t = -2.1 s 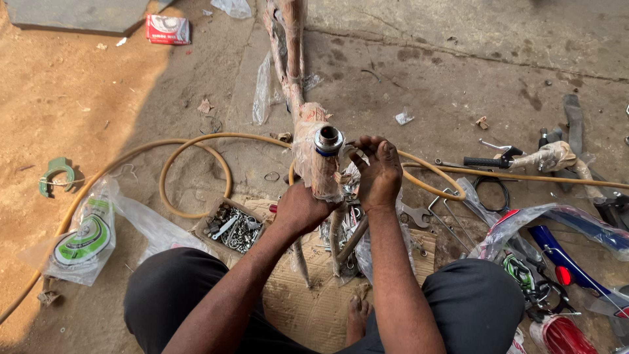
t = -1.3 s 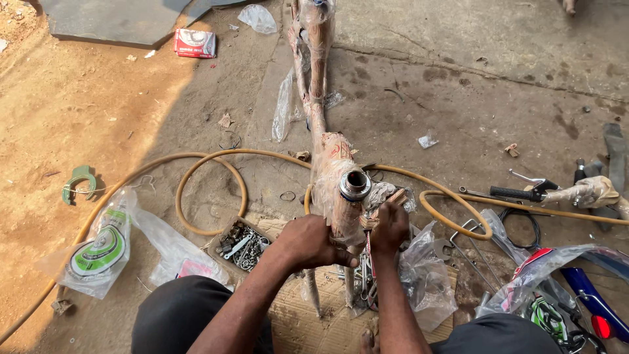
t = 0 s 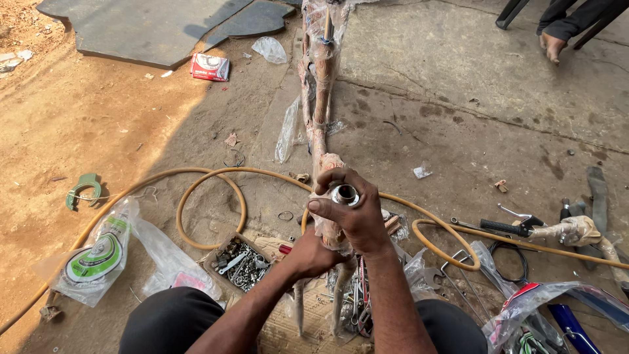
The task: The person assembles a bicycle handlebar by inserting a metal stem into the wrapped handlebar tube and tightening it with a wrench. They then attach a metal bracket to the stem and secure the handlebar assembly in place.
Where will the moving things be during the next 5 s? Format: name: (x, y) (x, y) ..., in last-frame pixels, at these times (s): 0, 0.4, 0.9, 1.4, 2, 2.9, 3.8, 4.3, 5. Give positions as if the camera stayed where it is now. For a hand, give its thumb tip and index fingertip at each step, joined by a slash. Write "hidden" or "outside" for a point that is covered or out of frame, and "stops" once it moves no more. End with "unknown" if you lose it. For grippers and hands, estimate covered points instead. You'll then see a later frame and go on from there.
red-handled slip-joint pliers: (364, 284) (364, 284) (364, 284) (364, 284) (364, 284) (364, 272) (400, 252) (439, 194) (371, 204)
clear plastic bag: (417, 275) (417, 275) (417, 275) (417, 275) (417, 275) (417, 275) (384, 315) (346, 126) hidden
left hand: (349, 262)/(344, 253) (346, 260)/(333, 252) (351, 268)/(346, 249) (347, 258)/(339, 246) (340, 257)/(325, 263) (336, 276)/(322, 256) (321, 189)/(321, 184) (375, 162)/(373, 152) (360, 139)/(369, 129)
right hand: (315, 208)/(322, 191) (323, 198)/(331, 193) (312, 209)/(323, 203) (329, 201)/(336, 196) (321, 204)/(331, 201) (363, 279)/(372, 265) (394, 242)/(395, 232) (490, 177)/(474, 177) (366, 238)/(365, 229)

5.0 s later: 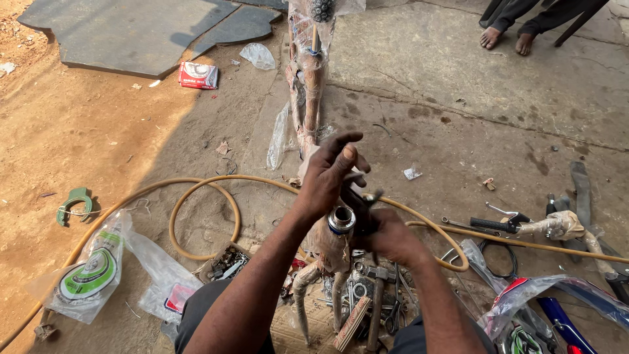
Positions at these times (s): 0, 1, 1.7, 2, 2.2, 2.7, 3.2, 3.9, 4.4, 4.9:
red-handled slip-joint pliers: (362, 211) (401, 218) (405, 229) (397, 224) (391, 224) (402, 256) (383, 214) (382, 210) (377, 202) (380, 204)
left hand: (348, 151)/(357, 140) (389, 249)/(378, 206) (383, 254)/(389, 228) (380, 247)/(383, 220) (382, 245)/(382, 213) (315, 277)/(287, 270) (351, 271)/(327, 257) stops
right hand: (359, 244)/(357, 235) (400, 218)/(386, 217) (407, 231)/(392, 228) (398, 221)/(383, 216) (391, 218)/(378, 217) (404, 230)/(397, 224) (402, 246)/(396, 200) (421, 227)/(391, 185) (414, 213)/(394, 174) (425, 208)/(391, 178)

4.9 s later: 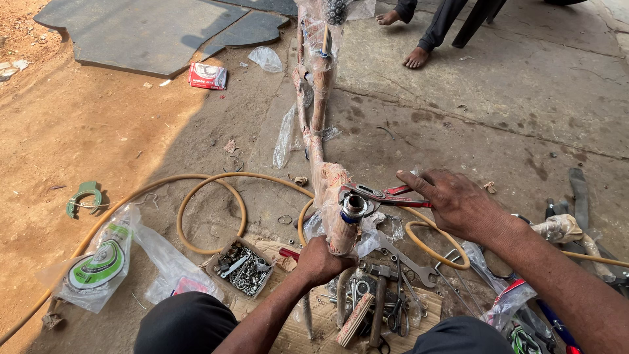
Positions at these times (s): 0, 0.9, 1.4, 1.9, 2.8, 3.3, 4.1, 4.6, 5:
wrapped bicycle fork: (325, 275) (328, 276) (329, 278) (330, 281) (313, 283) (315, 283) stops
chrome threaded headset ring: (354, 206) (364, 211) (356, 212) (348, 214) (343, 214) (336, 216) (341, 220) (341, 220) (347, 218)
red-handled slip-joint pliers: (387, 197) (402, 218) (385, 199) (393, 215) (388, 209) (382, 210) (366, 228) (383, 213) (390, 209)
left hand: (355, 265)/(337, 251) (361, 271)/(339, 257) (358, 270)/(338, 255) (357, 278)/(341, 259) (344, 274)/(332, 261) (345, 277)/(334, 259) (348, 278)/(335, 262) (352, 279)/(337, 264) (352, 279)/(338, 265)
right hand: (430, 203)/(398, 174) (458, 239)/(428, 201) (425, 202)/(400, 179) (421, 242)/(410, 193) (417, 235)/(413, 188) (410, 233)/(407, 192) (385, 263)/(376, 237) (414, 246)/(393, 203) (441, 227)/(399, 191)

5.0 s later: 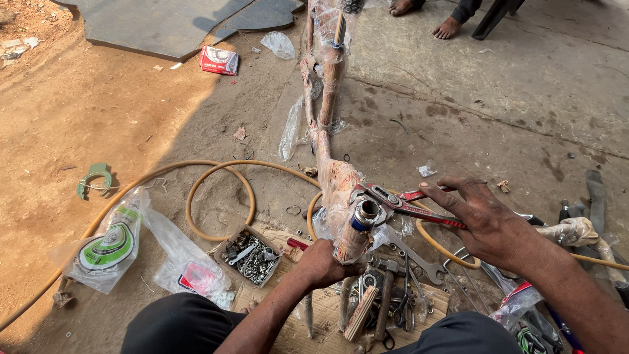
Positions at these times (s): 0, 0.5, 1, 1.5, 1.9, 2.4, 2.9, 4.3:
plastic-wrapped bicycle frame: (321, 133) (322, 133) (322, 134) (323, 133) (322, 134) (321, 135) (319, 136) (342, 156)
red-handled slip-joint pliers: (406, 205) (407, 205) (407, 207) (408, 205) (408, 208) (407, 209) (405, 236) (388, 206)
left hand: (362, 274)/(347, 259) (361, 273)/(343, 259) (363, 274)/(349, 258) (362, 274)/(348, 260) (362, 274)/(347, 259) (364, 271)/(344, 256) (366, 279)/(351, 260) (381, 222)/(369, 207)
right hand: (458, 225)/(417, 187) (446, 230)/(422, 183) (444, 230)/(421, 184) (441, 229)/(423, 182) (442, 230)/(421, 185) (462, 222)/(435, 193) (443, 273)/(431, 221) (373, 284)/(368, 283)

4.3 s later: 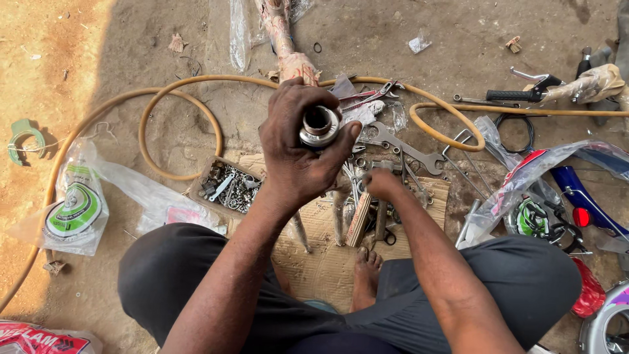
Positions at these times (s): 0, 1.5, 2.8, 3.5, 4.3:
plastic-wrapped bicycle frame: (281, 34) (258, 21) (244, 20) stops
black metal bracket: hidden (374, 146) (368, 112) (326, 159) (337, 158)
left hand: (356, 125)/(335, 108) (367, 132)/(341, 97) (346, 132)/(344, 97) (283, 102)/(329, 98) (346, 171)/(309, 98)
right hand: (369, 188)/(364, 188) (392, 122)/(394, 120) (391, 104)/(412, 126) (325, 218)/(330, 184) (333, 186)/(352, 158)

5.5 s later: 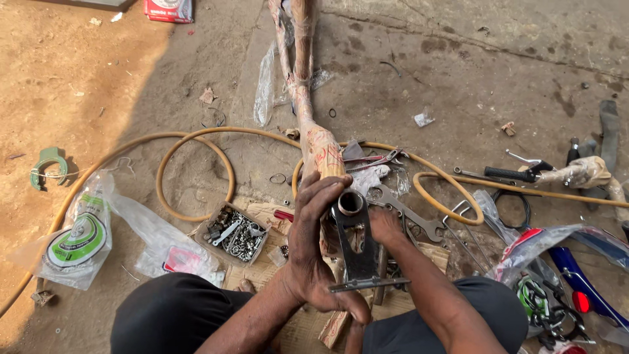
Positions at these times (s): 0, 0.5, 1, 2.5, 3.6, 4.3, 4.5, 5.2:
plastic-wrapped bicycle frame: (302, 93) (293, 92) (289, 102) (286, 110) (278, 109) (283, 106) stops
black metal bracket: (358, 246) (348, 245) (351, 233) (358, 234) stops
chrome lock nut: hidden hidden (383, 152) (349, 190) (345, 194) (348, 191) (347, 194) (346, 196)
left hand: (373, 322)/(333, 188) (372, 294)/(324, 184) (377, 274)/(329, 177) (382, 270)/(316, 160) (384, 271)/(316, 163) stops
right hand: (367, 225)/(363, 216) (352, 237)/(357, 213) (377, 162)/(380, 145) (354, 200)/(350, 188) (347, 211)/(337, 178) (345, 214)/(341, 167) (348, 209)/(339, 176) (348, 209)/(343, 174)

